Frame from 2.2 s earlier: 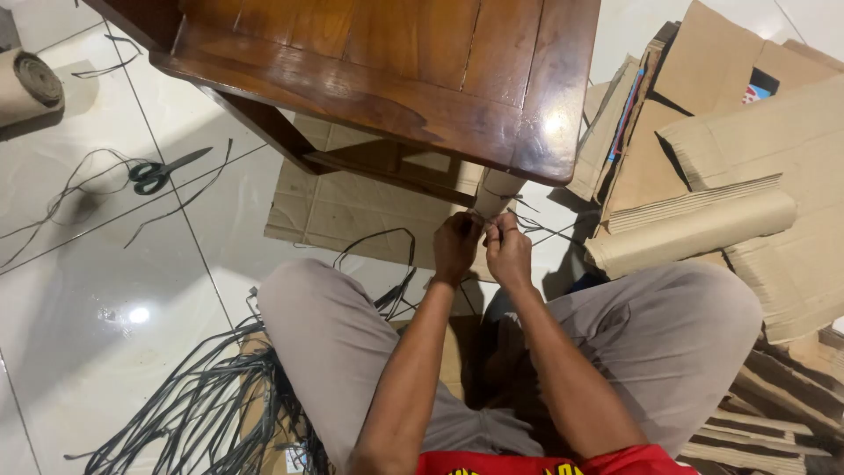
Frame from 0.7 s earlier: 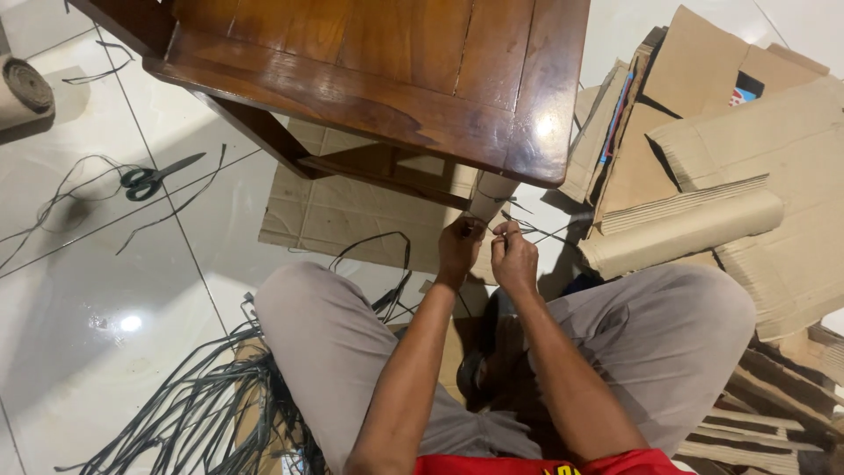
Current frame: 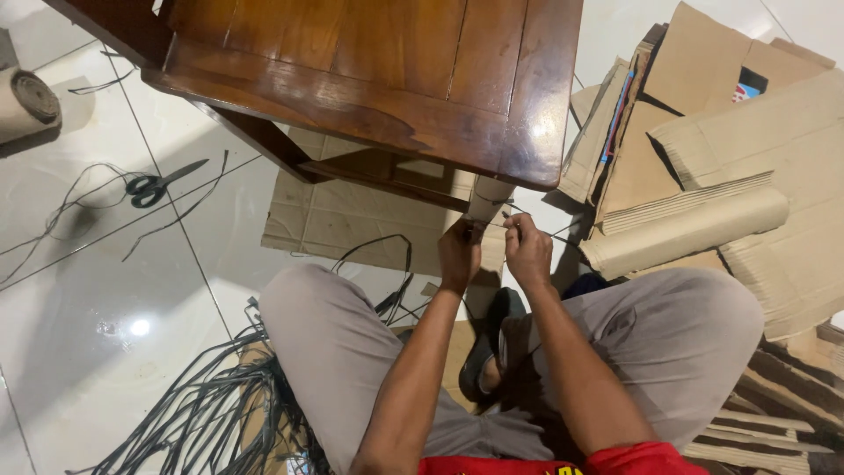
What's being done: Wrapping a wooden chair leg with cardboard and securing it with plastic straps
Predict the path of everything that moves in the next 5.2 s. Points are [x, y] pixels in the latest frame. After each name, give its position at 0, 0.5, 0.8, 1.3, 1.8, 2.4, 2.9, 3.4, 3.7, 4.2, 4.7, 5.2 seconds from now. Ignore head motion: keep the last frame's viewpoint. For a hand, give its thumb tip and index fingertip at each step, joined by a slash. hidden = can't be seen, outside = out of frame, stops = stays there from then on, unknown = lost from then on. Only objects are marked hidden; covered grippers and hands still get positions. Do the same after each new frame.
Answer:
left hand: [483, 225]/[480, 235] [489, 228]/[486, 230] [488, 232]/[485, 234] [490, 231]/[486, 227] [482, 225]/[488, 228] [485, 224]/[482, 226] [487, 220]/[484, 224] [489, 229]/[487, 225] [486, 224]/[482, 230] [479, 224]/[480, 226] [494, 235]/[492, 227] [490, 240]/[496, 224]
right hand: [515, 230]/[508, 227] [509, 233]/[496, 225] [496, 230]/[496, 227] [497, 228]/[491, 224] [497, 223]/[497, 223] [491, 227]/[492, 227] [495, 232]/[493, 226] [494, 230]/[491, 226] [495, 229]/[498, 224] [505, 214]/[511, 221] [506, 213]/[509, 217] [504, 226]/[506, 234]

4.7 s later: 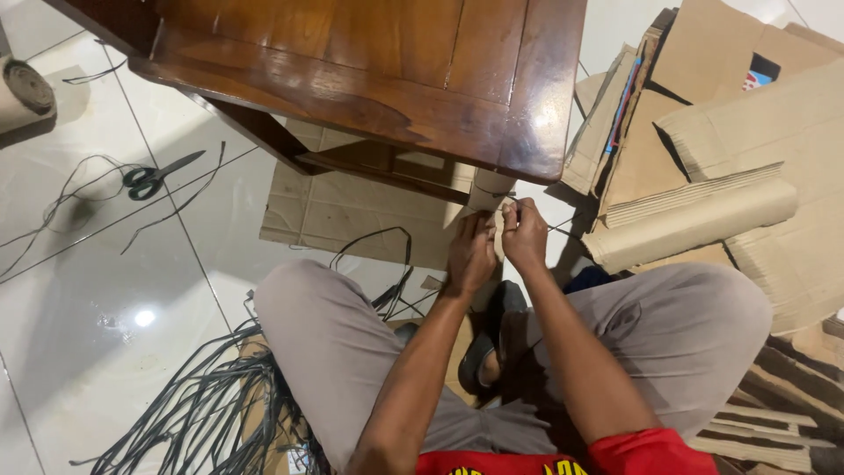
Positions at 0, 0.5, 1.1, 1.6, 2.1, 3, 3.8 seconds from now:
right hand: [508, 207]/[512, 212] [506, 220]/[508, 229] [507, 204]/[510, 207] [503, 222]/[502, 223] [498, 223]/[496, 215] [502, 222]/[498, 217] [500, 218]/[507, 218]

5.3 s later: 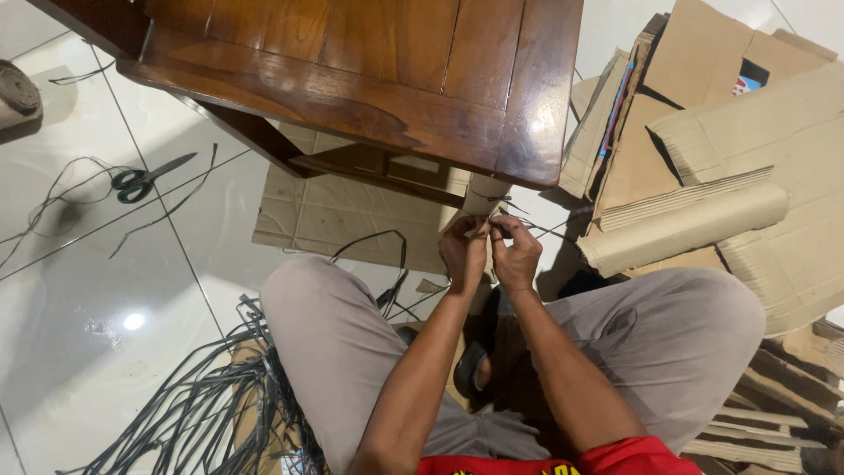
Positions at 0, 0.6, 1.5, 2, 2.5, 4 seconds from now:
left hand: [486, 219]/[481, 222] [489, 222]/[481, 223] [488, 221]/[484, 223] [486, 228]/[479, 225] [481, 244]/[486, 227] [490, 252]/[500, 229]

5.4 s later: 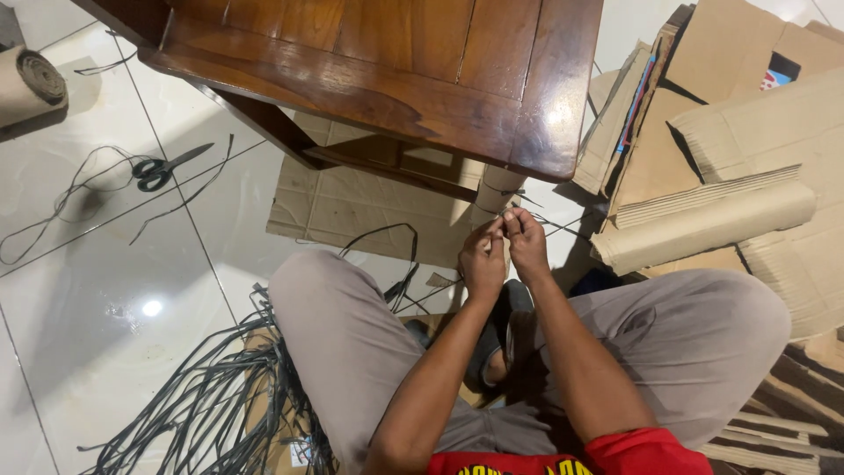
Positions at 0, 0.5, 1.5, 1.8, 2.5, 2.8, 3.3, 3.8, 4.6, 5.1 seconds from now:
left hand: [498, 233]/[501, 216] [496, 219]/[495, 219] [493, 220]/[492, 221] [492, 224]/[492, 223] [489, 218]/[492, 220] [490, 218]/[493, 216] [491, 216]/[491, 213] [489, 209]/[487, 211] [490, 216]/[490, 214] [485, 221]/[471, 204]
right hand: [507, 214]/[500, 215] [504, 215]/[498, 217] [502, 215]/[497, 218] [502, 216]/[497, 219] [498, 214]/[497, 216] [502, 218]/[499, 212] [510, 211]/[518, 197] [511, 203]/[526, 198] [520, 202]/[531, 192] [498, 217]/[501, 200]

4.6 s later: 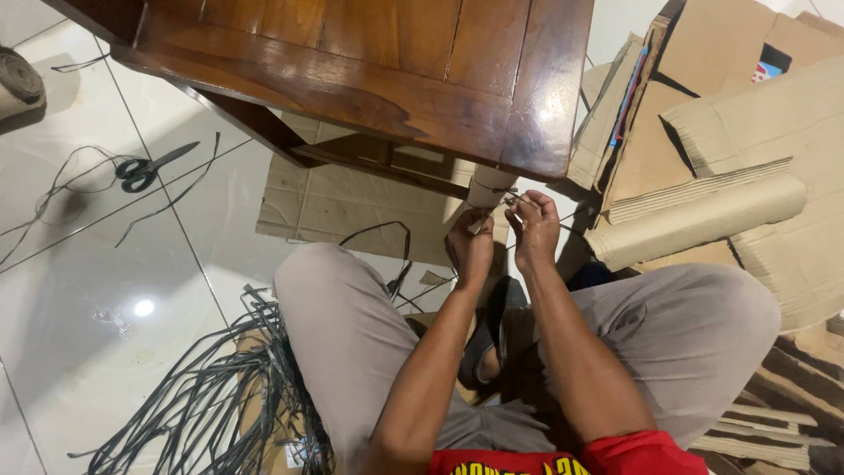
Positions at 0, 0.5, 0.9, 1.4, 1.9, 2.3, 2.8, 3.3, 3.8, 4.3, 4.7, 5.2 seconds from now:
black plastic strap: [498, 207] [489, 211] [488, 212] [487, 211] [482, 219] stops
left hand: [488, 216]/[488, 214] [483, 222]/[469, 204] [474, 219]/[468, 203] [478, 220]/[471, 202] [461, 227]/[453, 212] [466, 234]/[460, 216] [474, 236]/[465, 213] [474, 238]/[465, 212] [444, 252]/[432, 245] [413, 305]/[399, 287] [380, 318]/[371, 304] [356, 322]/[345, 311]
right hand: [518, 202]/[529, 192] [496, 217]/[500, 200] [495, 219]/[507, 194] [489, 226]/[498, 199] [497, 231]/[503, 219] [489, 230]/[494, 222] [488, 237]/[486, 226] [489, 235]/[487, 225] [478, 249]/[476, 239] [425, 267]/[423, 261] [380, 293]/[379, 283] [379, 301]/[377, 292]

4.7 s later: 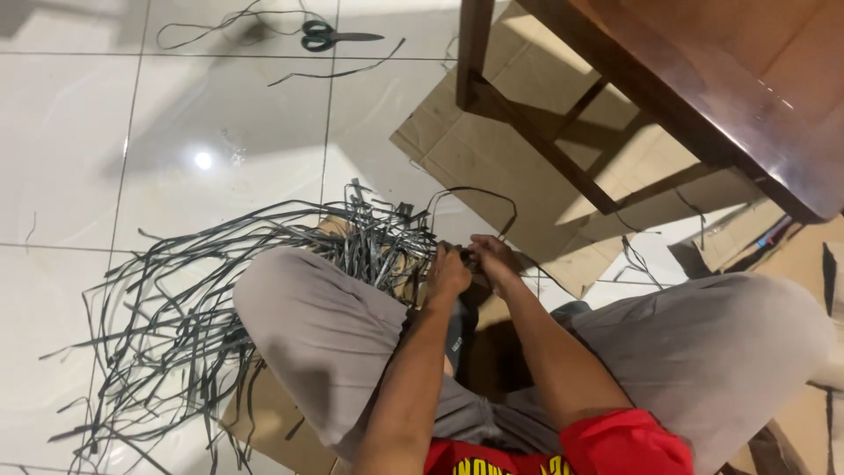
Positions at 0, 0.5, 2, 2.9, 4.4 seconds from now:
left hand: [461, 265]/[455, 250] [444, 255]/[434, 243] [411, 228]/[393, 227] [460, 195]/[455, 186] [406, 215]/[405, 210]
right hand: [471, 245]/[472, 237] [465, 252]/[465, 244] [470, 254]/[468, 246] [498, 208]/[496, 206] [454, 245]/[450, 244]

